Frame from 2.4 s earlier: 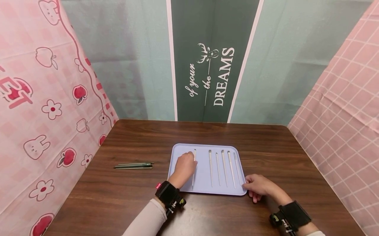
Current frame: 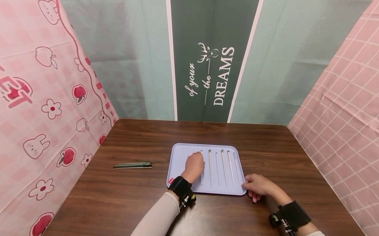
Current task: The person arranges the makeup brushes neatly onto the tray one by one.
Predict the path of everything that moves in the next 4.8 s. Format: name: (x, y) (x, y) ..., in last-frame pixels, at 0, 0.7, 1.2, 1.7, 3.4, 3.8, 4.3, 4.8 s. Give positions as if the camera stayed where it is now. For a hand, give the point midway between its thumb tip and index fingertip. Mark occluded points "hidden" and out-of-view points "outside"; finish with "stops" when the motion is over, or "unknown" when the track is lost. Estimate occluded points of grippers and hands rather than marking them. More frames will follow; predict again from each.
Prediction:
left hand: (205, 162) (206, 161) (206, 161) (197, 163) (143, 171) (141, 172) stops

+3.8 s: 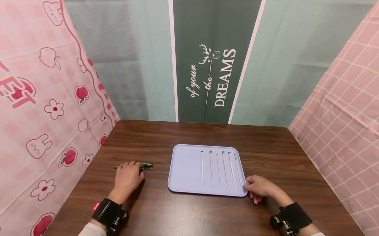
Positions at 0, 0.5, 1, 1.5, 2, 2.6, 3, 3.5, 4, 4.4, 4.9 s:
green spoolie brush: (134, 168) (134, 170) (134, 173) (133, 174) (140, 171) (146, 171) (153, 174) (160, 172) (168, 170) (176, 168) (181, 168)
left hand: (142, 172) (140, 172) (140, 174) (140, 174) (145, 169) (151, 169) (157, 169) (164, 168) (173, 165) (179, 164) (184, 163)

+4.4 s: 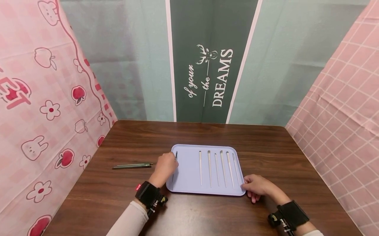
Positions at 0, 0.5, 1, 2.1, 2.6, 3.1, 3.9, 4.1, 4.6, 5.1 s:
green spoolie brush: (174, 168) (179, 168) (184, 168) (191, 168) stops
left hand: (177, 164) (182, 163) (187, 161) (194, 161) (195, 161) (195, 161) (196, 162) (197, 161) (192, 163) (182, 167)

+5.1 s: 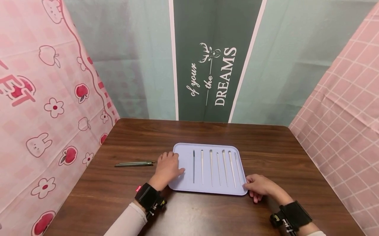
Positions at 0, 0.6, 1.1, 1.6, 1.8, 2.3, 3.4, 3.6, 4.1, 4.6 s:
dark makeup brush: (134, 165) (134, 165) (134, 165) (134, 165) (134, 165) (134, 165) (132, 172) (133, 172) (139, 172) (147, 172)
left hand: (184, 166) (170, 168) (157, 170) (150, 172) (148, 172) (146, 170) (141, 172) (142, 171) (146, 169) (152, 170)

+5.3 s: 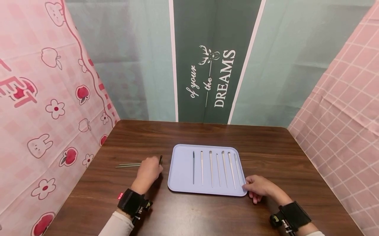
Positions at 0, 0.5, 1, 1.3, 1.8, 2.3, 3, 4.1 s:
dark makeup brush: (155, 172) (162, 171) (170, 169) (175, 169) (179, 169) (183, 169) stops
left hand: (160, 170) (167, 166) (175, 164) (179, 163) (183, 163) (187, 161) (189, 159) (190, 160)

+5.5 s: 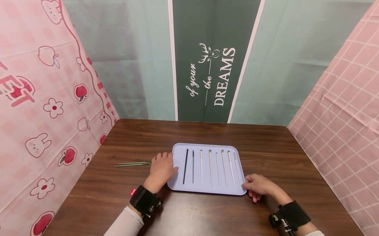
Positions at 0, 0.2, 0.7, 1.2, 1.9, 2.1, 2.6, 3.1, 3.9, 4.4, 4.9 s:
thin green makeup brush: (132, 165) (132, 165) (132, 165) (132, 165) (133, 167) (133, 169) (137, 170) (143, 168) (150, 167) (155, 167) (158, 167)
left hand: (177, 164) (172, 164) (153, 167) (144, 170) (138, 167) (139, 169) (139, 170) (144, 168) (152, 166) (157, 165) (163, 163)

